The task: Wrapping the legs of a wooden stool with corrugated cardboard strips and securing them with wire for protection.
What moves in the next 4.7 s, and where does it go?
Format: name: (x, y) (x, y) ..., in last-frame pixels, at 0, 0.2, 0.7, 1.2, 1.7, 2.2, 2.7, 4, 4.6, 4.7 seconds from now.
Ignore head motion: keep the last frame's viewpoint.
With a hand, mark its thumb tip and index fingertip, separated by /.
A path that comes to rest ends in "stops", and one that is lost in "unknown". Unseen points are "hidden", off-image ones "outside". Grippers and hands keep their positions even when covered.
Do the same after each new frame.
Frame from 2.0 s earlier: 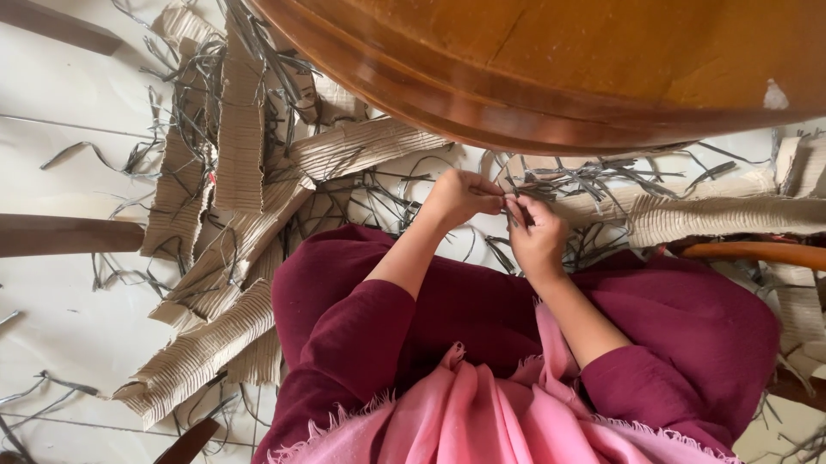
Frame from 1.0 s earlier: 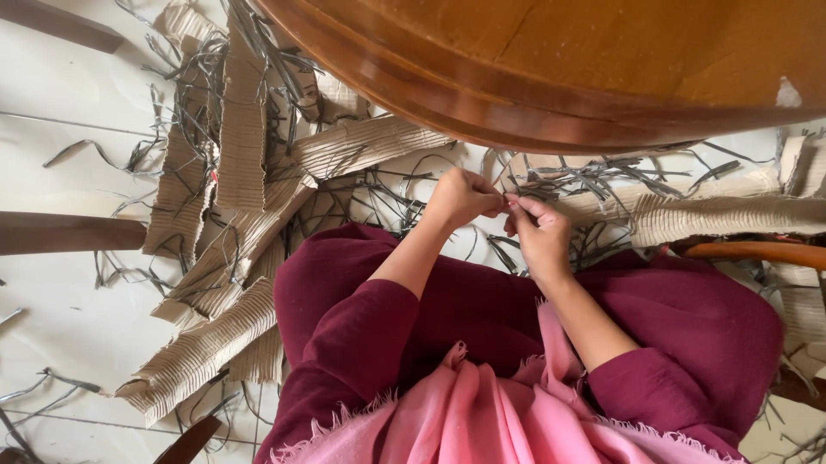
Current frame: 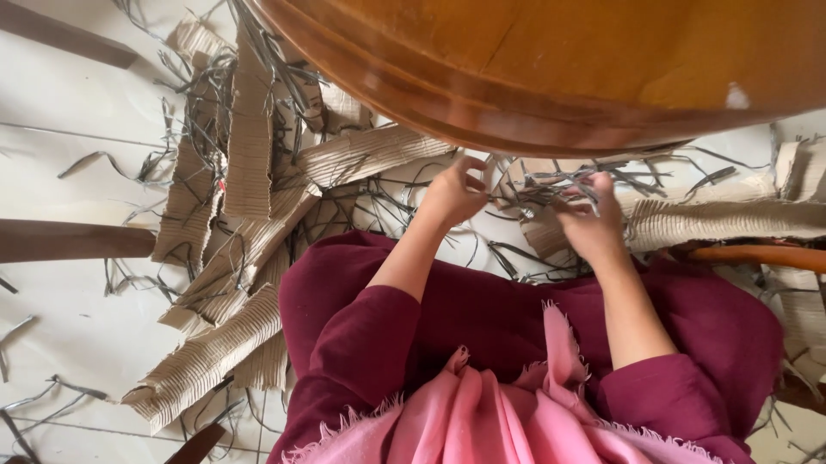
round wooden stool: (574, 62) (567, 54) outside outside outside outside outside outside outside outside
left hand: (482, 199)/(483, 170) (517, 212)/(496, 160) (529, 194)/(504, 157) (489, 182)/(468, 139) (469, 171)/(440, 138) (462, 173)/(470, 182) (475, 192)/(496, 175) (403, 98)/(372, 69) (378, 122)/(328, 89) (424, 150)/(370, 128)
right hand: (552, 199)/(582, 179) (511, 204)/(522, 192) (508, 206)/(501, 189) (473, 216)/(466, 193) (437, 226)/(437, 186) (822, 26)/outside outside (598, 183)/(575, 157) (598, 209)/(592, 198) (587, 201)/(584, 190)

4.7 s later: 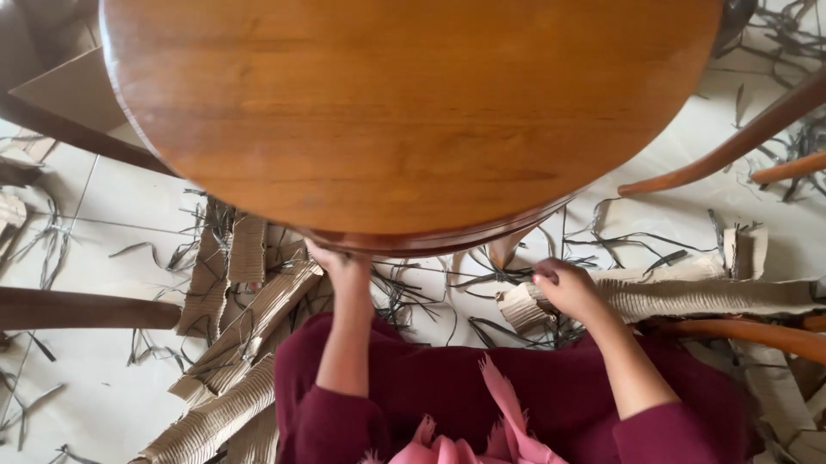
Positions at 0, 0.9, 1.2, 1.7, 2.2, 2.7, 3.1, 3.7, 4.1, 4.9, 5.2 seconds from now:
round wooden stool: (413, 103) (350, 133) (387, 103) (440, 95) (394, 114) (386, 104) (431, 93) (420, 118) (415, 106) (475, 103) (540, 99)
corrugated cardboard strip: (652, 272) (610, 254) (653, 289) (554, 309) (496, 337) (463, 335) (493, 327) (487, 296) (464, 256) (490, 274) (486, 274)
left hand: (377, 242)/(333, 224) (489, 284)/(474, 247) (511, 290)/(490, 254) (441, 269)/(462, 294) (304, 263)/(350, 272) (280, 233)/(324, 239) (328, 219)/(377, 225) (466, 305)/(457, 293) (463, 267)/(439, 249) (504, 276)/(475, 236) (497, 279)/(477, 225)
right hand: (538, 282)/(535, 271) (585, 249)/(588, 247) (626, 306)/(631, 320) (553, 228)/(598, 264) (459, 265)/(517, 302) (419, 254)/(477, 276) (470, 237)/(520, 226) (459, 301)/(481, 265) (536, 230)/(595, 182) (729, 166)/(676, 128) (779, 229)/(706, 155)

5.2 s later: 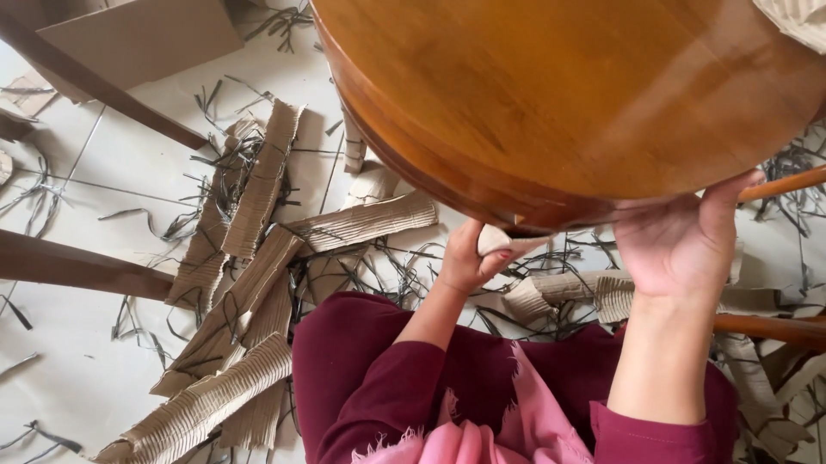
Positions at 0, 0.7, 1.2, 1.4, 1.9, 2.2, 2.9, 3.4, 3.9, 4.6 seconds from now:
round wooden stool: (568, 90) (553, 132) stops
corrugated cardboard strip: (506, 242) (488, 253) (488, 253) (488, 253) (488, 253) (488, 253) (491, 247) (480, 244) (494, 241) (483, 236)
gray tying string: hidden hidden (498, 255) (516, 271) (536, 300) (519, 286) (483, 252) (463, 231) (451, 289) (510, 303)
left hand: (512, 251)/(494, 207) (426, 279)/(405, 251) (427, 273)/(419, 254) (438, 279)/(439, 255) (503, 319)/(495, 316) (471, 284)/(460, 295) (479, 241)/(474, 212) (466, 207)/(476, 214) (473, 264)/(475, 258) (501, 312)/(527, 308)
right hand: (746, 181)/(693, 136) (514, 279)/(515, 275) (513, 261)/(512, 255) (553, 256)/(562, 247) (564, 302)/(570, 303) (574, 278)/(579, 284) (491, 254)/(507, 243) (481, 245)/(504, 213) (491, 251)/(533, 231) (515, 311)/(512, 264)

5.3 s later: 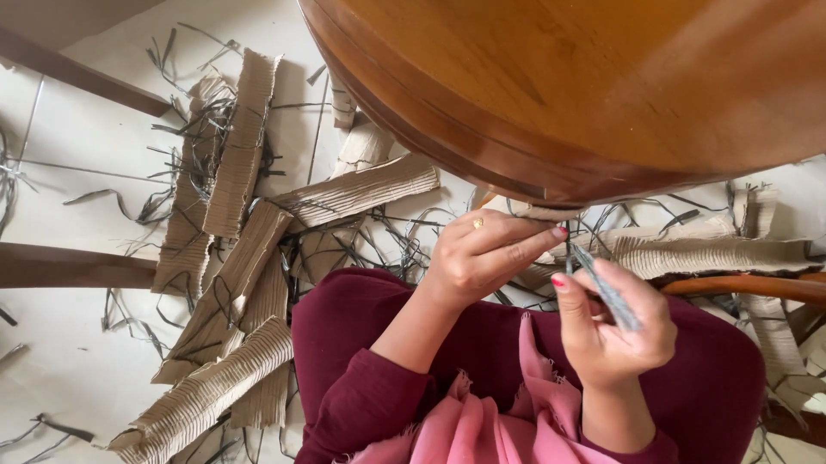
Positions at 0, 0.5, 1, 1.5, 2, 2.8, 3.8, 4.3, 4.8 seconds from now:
gray tying string: (583, 262) (579, 265) (554, 238) (541, 234) (535, 242) (522, 228) (532, 213) (532, 238) (536, 227)
left hand: (544, 244)/(559, 232) (548, 256)/(562, 239) (537, 245)/(557, 256) (527, 259)/(547, 266) (533, 254)/(532, 254) (483, 204)/(492, 202) (509, 213)/(508, 209) (529, 233)/(522, 229) (529, 232)/(526, 228)
right hand: (561, 280)/(608, 267) (560, 277)/(592, 251) (557, 228)/(560, 241) (561, 258)/(563, 252) (573, 234)/(544, 239) (576, 257)/(562, 261) (559, 238)/(574, 240) (478, 292)/(490, 279) (536, 233)/(546, 231)

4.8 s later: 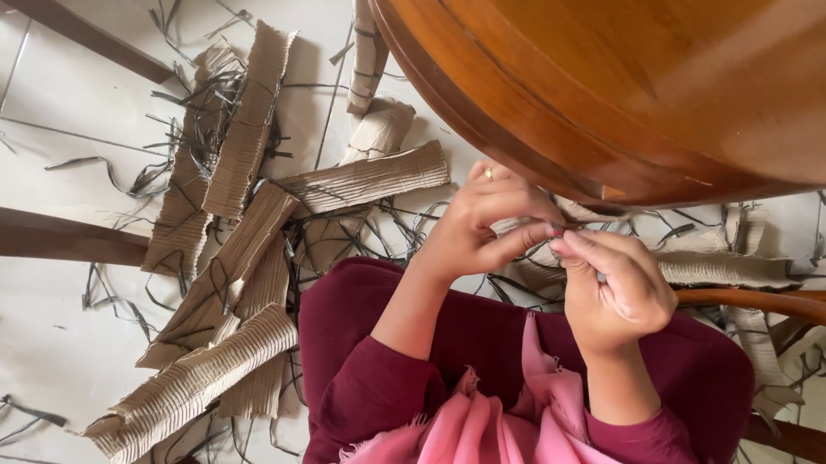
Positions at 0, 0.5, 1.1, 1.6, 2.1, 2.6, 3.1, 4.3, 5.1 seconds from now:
gray tying string: (561, 229) (550, 219) (555, 212) (557, 204) (544, 210) (540, 216) (545, 213) (544, 214) (537, 219)
left hand: (555, 234)/(553, 229) (548, 223)/(548, 216) (554, 211)/(541, 217) (543, 224)/(537, 185) (522, 234)/(523, 179) (537, 232)/(527, 213) (531, 234)/(513, 198) (532, 223)/(491, 192) (526, 233)/(515, 215)
right hand: (558, 235)/(572, 234) (575, 228)/(580, 226) (570, 234)/(566, 224) (570, 216)/(551, 214) (559, 218)/(557, 212) (567, 223)/(555, 216) (566, 228)/(555, 217) (548, 217)/(544, 228) (537, 234)/(552, 240)

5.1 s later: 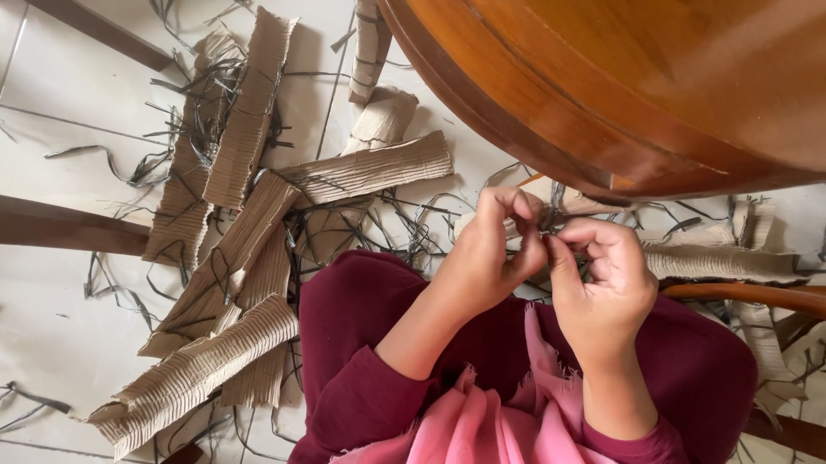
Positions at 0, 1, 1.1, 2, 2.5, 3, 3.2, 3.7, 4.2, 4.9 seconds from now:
gray tying string: (551, 217) (574, 220) stops
gray tying string: hidden hidden hidden hidden (503, 181) (494, 186) (517, 246) (531, 271) (549, 263) (556, 291)
left hand: (539, 230)/(529, 211) (457, 229)/(451, 214) (454, 233)/(448, 218) (482, 199)/(498, 149) (500, 191)/(510, 173) (484, 191)/(479, 194) (495, 242)/(495, 236) (533, 260)/(546, 259) (532, 258)/(543, 258) (534, 252)/(543, 241)
right hand: (550, 232)/(565, 238) (529, 262)/(530, 252) (521, 259)/(528, 249) (577, 230)/(579, 220) (560, 215)/(559, 216) (563, 224)/(567, 233) (568, 242)/(570, 250) (521, 290)/(519, 283) (550, 256)/(559, 248) (556, 265)/(536, 258)

